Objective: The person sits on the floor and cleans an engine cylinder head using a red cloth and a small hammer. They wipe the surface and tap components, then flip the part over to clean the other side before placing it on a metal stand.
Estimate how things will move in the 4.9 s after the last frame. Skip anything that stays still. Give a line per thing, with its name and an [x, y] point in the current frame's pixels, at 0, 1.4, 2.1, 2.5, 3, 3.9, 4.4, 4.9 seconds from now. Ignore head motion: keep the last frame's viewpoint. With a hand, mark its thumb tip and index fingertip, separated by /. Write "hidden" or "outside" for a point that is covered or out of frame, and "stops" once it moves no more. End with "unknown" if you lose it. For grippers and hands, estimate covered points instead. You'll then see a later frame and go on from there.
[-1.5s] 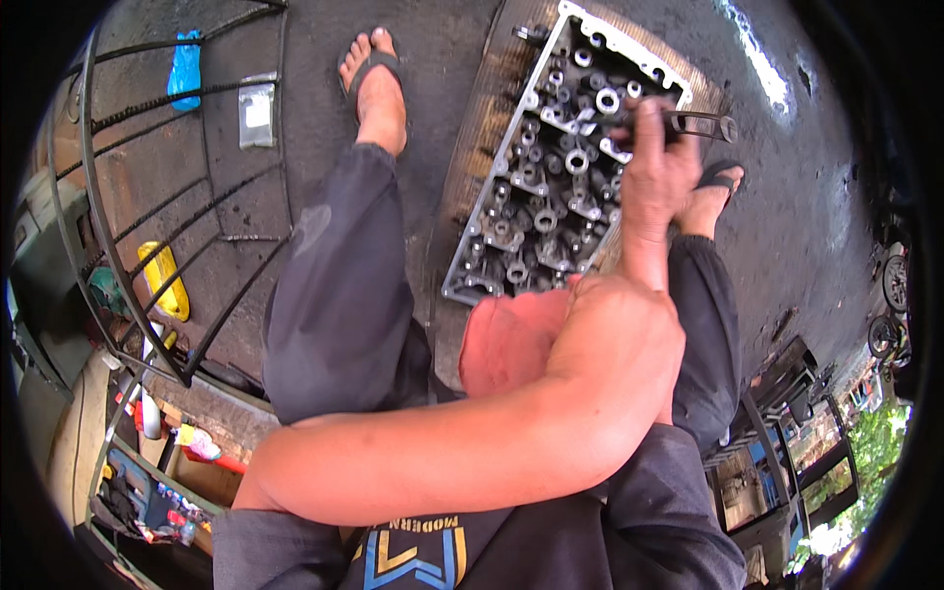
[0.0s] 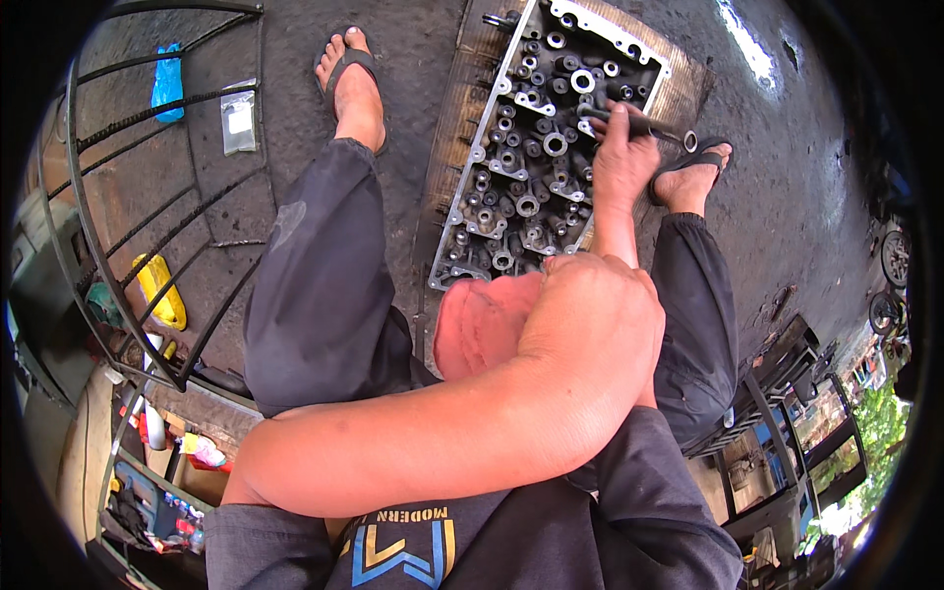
red cloth: [484, 324] [449, 198] [391, 208] [410, 210] [428, 218] [429, 238] [434, 248] [411, 225]
dark metal tube tool with ring end: [642, 125] [676, 182] [673, 207] [699, 209] [659, 173] [650, 171] [647, 219] [615, 197]
left hand: [601, 329]/[602, 302] [465, 64]/[408, 76] [394, 59]/[352, 96] [440, 53]/[391, 78] [468, 68]/[411, 120] [486, 87]/[415, 136] [509, 119]/[424, 144] [446, 64]/[382, 113]
right hand: [642, 105]/[637, 98] [657, 157]/[650, 145] [637, 173]/[636, 155] [676, 184]/[669, 167] [629, 147]/[628, 139] [618, 142]/[618, 136] [630, 190]/[631, 177] [582, 169]/[584, 165]

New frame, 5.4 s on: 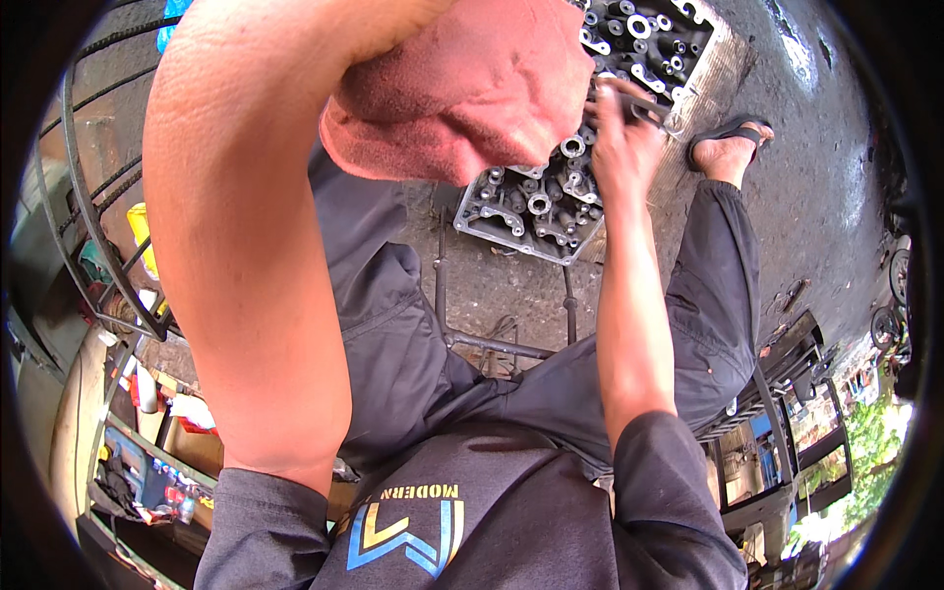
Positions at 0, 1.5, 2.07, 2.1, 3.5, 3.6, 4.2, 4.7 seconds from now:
red cloth: [472, 96] [445, 43] [493, 58] [475, 57] [568, 80] [565, 89] [580, 103] [555, 112]
dark metal tube tool with ring end: [637, 106] [610, 119] [710, 153] [709, 154] [623, 160] [633, 179] [663, 220] [679, 228]
left hand: outside outside outside outside outside outside [491, 26]/[477, 6] [498, 45]/[478, 22]
right hand: [609, 84]/[610, 76] [594, 118]/[623, 106] [665, 117]/[664, 106] [669, 117]/[669, 105] [578, 138]/[582, 128] [596, 158]/[597, 145] [608, 169]/[609, 158] [658, 204]/[657, 193]

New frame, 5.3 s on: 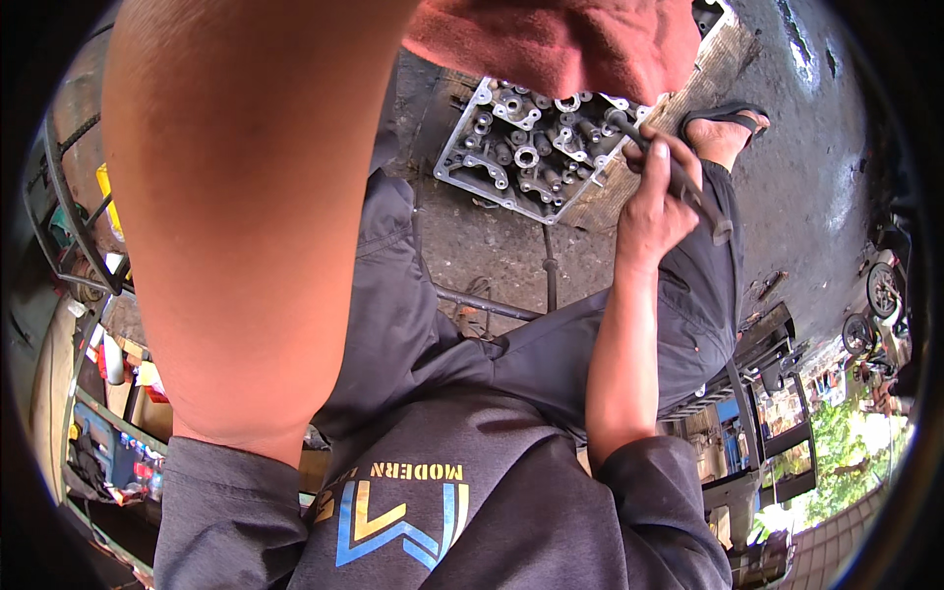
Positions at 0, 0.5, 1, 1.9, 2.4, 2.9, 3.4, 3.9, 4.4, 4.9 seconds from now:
red cloth: [568, 44] [559, 47] [589, 42] [582, 408] [299, 408] [248, 374] [238, 324] [223, 334] [189, 345] [203, 384]
dark metal tube tool with ring end: [674, 176] [653, 174] [626, 212] [735, 365] [221, 383] hidden hidden hidden hidden hidden
left hand: outside outside outside [661, 447]/[637, 380] [253, 397]/[257, 388] [225, 388]/[227, 385] [210, 327]/[205, 326] [201, 329]/[208, 334] [176, 367]/[176, 340] [188, 392]/[183, 389]
right hand: [657, 152]/[654, 141] [627, 137]/[626, 129] [597, 184]/[597, 175] [730, 334]/[707, 306] [273, 417]/[244, 378] [495, 265]/[533, 207] [779, 170]/[785, 173] [698, 268]/[703, 266] [595, 214]/[608, 197] [251, 390]/[278, 338]

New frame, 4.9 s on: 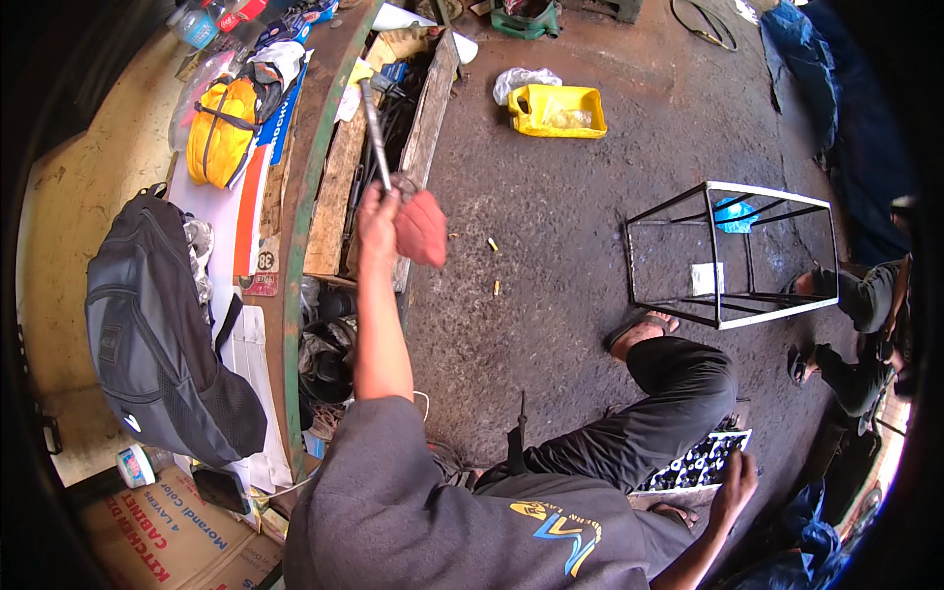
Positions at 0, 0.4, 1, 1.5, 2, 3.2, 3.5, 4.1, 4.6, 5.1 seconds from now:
red cloth: [420, 229] [528, 397] [398, 204] [410, 246] [755, 434] [757, 458] [756, 455] [767, 463] [759, 456] [755, 450]
steel punch with flat head: [376, 140] [593, 301] [718, 447] [751, 518] [707, 571] [696, 486] [704, 508] [728, 505] [722, 495] [735, 501]
left hand: [397, 190]/[401, 181] [547, 360]/[549, 347] [398, 185]/[354, 146] [395, 216]/[388, 214] [795, 408]/[802, 394] [786, 450]/[783, 448] [787, 444]/[782, 443] [794, 460]/[788, 460] [787, 443]/[782, 442] [791, 429]/[787, 427]
right hand: [736, 454]/[729, 451] [585, 281]/[575, 290] [733, 438]/[722, 437] [747, 503]/[745, 490] [712, 561]/[715, 553] [703, 478]/[700, 478] [709, 501]/[709, 496] [730, 495]/[731, 492] [727, 482]/[725, 478] [741, 495]/[738, 491]

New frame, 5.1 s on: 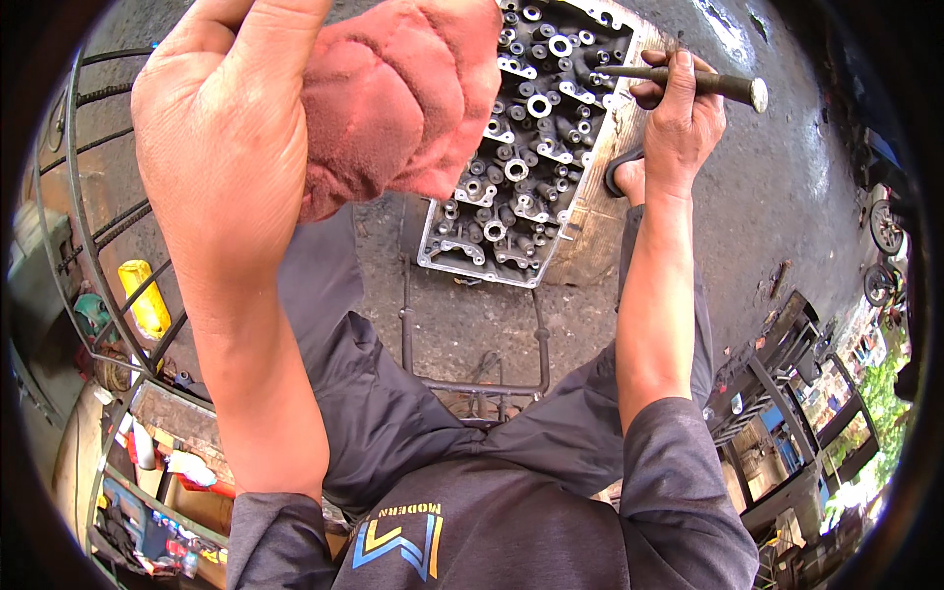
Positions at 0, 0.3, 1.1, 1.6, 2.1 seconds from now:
red cloth: [398, 103] [372, 132] [391, 190] [394, 176] [389, 176]
steel punch with flat head: [690, 81] [677, 93] [653, 167] [615, 136] [683, 116]
left hand: outside [282, 10]/[310, 3] [330, 38]/[358, 33] [341, 6]/[370, 10] outside/[373, 8]
right hand: [678, 60]/[665, 56] [657, 76]/[653, 71] [627, 148]/[628, 135] [594, 119]/[592, 112] [661, 102]/[650, 88]

